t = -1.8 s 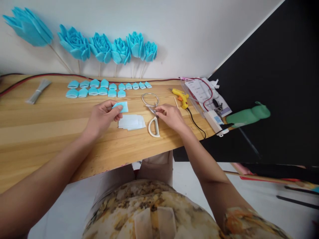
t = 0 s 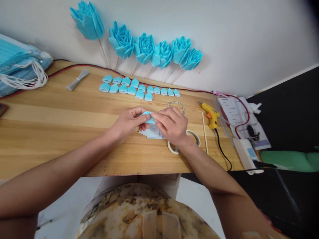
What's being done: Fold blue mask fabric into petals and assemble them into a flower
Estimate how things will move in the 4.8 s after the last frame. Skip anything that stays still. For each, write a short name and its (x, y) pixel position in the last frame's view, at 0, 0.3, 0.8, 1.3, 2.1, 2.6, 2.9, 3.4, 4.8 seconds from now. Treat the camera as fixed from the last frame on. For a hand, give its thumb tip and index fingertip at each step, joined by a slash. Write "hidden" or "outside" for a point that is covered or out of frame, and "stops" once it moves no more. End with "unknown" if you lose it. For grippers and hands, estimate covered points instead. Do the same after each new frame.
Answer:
right hand: (156, 118)/(149, 116) (155, 120)/(149, 117) (162, 113)/(155, 104) (152, 122)/(148, 111) (154, 117)/(154, 115) (156, 116)/(156, 118) (160, 112)/(158, 119) (158, 113)/(158, 117) (185, 114)/(183, 117)

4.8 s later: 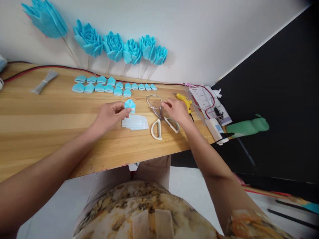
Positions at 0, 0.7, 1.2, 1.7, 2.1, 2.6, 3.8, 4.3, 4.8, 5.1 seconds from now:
left hand: (132, 110)/(126, 117) (133, 110)/(127, 117) (136, 115)/(130, 122) (137, 115)/(132, 122) (135, 111)/(132, 119) (133, 108)/(132, 116) (134, 110)/(127, 116) (137, 112)/(130, 118) (136, 113)/(129, 117) (134, 110)/(130, 115)
right hand: (162, 104)/(162, 107) (162, 102)/(162, 106) (143, 107)/(141, 110) (140, 110)/(138, 110) (138, 110)/(136, 110) (136, 112)/(133, 112) (138, 103)/(132, 96) (138, 107)/(134, 98) (134, 110)/(132, 98) (139, 106)/(136, 96)

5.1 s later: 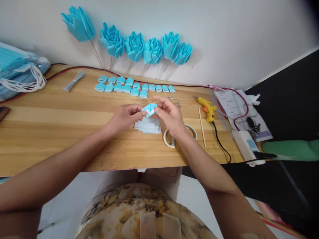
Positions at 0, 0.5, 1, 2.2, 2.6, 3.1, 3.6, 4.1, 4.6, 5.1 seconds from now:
folded blue fabric petal: (149, 110) (150, 110) (151, 112) (153, 94) stops
white and blue mask fabric piece: hidden hidden hidden (145, 126) (145, 126) (145, 126) (146, 123) (142, 116) (140, 103) (142, 107)
left hand: (148, 113)/(143, 117) (147, 111)/(141, 119) (149, 114)/(142, 121) (148, 113)/(145, 120) (139, 100)/(138, 111) stops
right hand: (153, 109)/(151, 98) (152, 111)/(148, 100) (149, 114)/(147, 106) (157, 98)/(155, 91) (156, 93)/(153, 93) (149, 122)/(149, 120) (157, 118)/(155, 119) (154, 105)/(151, 105) (146, 104)/(155, 112) (149, 108)/(151, 114)

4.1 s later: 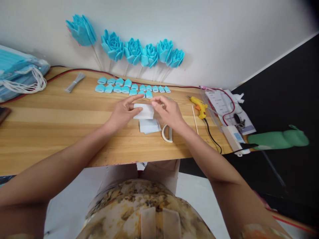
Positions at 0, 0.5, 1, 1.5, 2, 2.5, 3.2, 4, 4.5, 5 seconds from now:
white and blue mask fabric piece: (144, 112) (141, 101) (143, 104) (138, 96) (139, 101) (141, 101) (142, 101) (145, 98) stops
right hand: (152, 103)/(150, 104) (145, 103)/(153, 110) (148, 106)/(150, 112) (152, 105)/(146, 100) (148, 106)/(147, 107) (148, 107)/(150, 108) (146, 108)/(145, 97) (146, 109)/(150, 89) (156, 98)/(153, 87) (167, 91)/(163, 83)

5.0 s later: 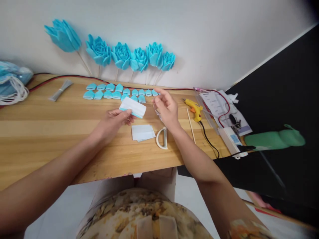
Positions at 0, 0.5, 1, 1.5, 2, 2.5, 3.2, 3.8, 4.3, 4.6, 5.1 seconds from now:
left hand: (134, 111)/(132, 117) (135, 112)/(134, 119) (136, 112)/(134, 120) (136, 113)/(133, 122) (134, 112)/(134, 118) (131, 110)/(132, 115) (134, 112)/(134, 117) (135, 113)/(136, 111) (135, 114)/(137, 112) (136, 114)/(138, 113) (138, 116)/(137, 110)
right hand: (157, 97)/(154, 88) (140, 111)/(138, 98) (139, 114)/(138, 101) (135, 119)/(135, 101) (137, 118)/(137, 100) (141, 118)/(130, 105) (138, 115)/(135, 117) (135, 119)/(134, 121) (138, 115)/(139, 116) (138, 115)/(139, 116) (139, 115)/(138, 107)

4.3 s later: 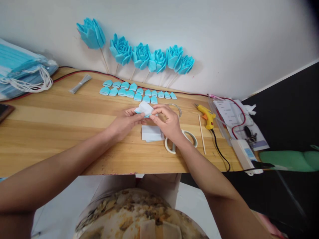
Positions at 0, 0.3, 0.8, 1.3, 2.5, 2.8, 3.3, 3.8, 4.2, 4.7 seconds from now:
white and blue mask fabric piece: (145, 110) (145, 110) (146, 111) (150, 111) (151, 114) (151, 120) (150, 122) (149, 121) (150, 118) (151, 117)
left hand: (149, 114)/(151, 112) (150, 114)/(151, 113) (151, 116)/(150, 110) (148, 113)/(147, 101) (149, 115)/(146, 121) (151, 119)/(144, 127) (152, 117)/(146, 125) (150, 114)/(147, 121) (148, 112)/(143, 122) (148, 114)/(144, 122)
right hand: (151, 115)/(152, 116) (151, 115)/(152, 116) (152, 116)/(151, 108) (149, 119)/(147, 111) (149, 116)/(149, 109) (150, 116)/(150, 112) (155, 117)/(150, 117) (153, 118)/(148, 118) (157, 109)/(152, 112) (148, 117)/(152, 120)

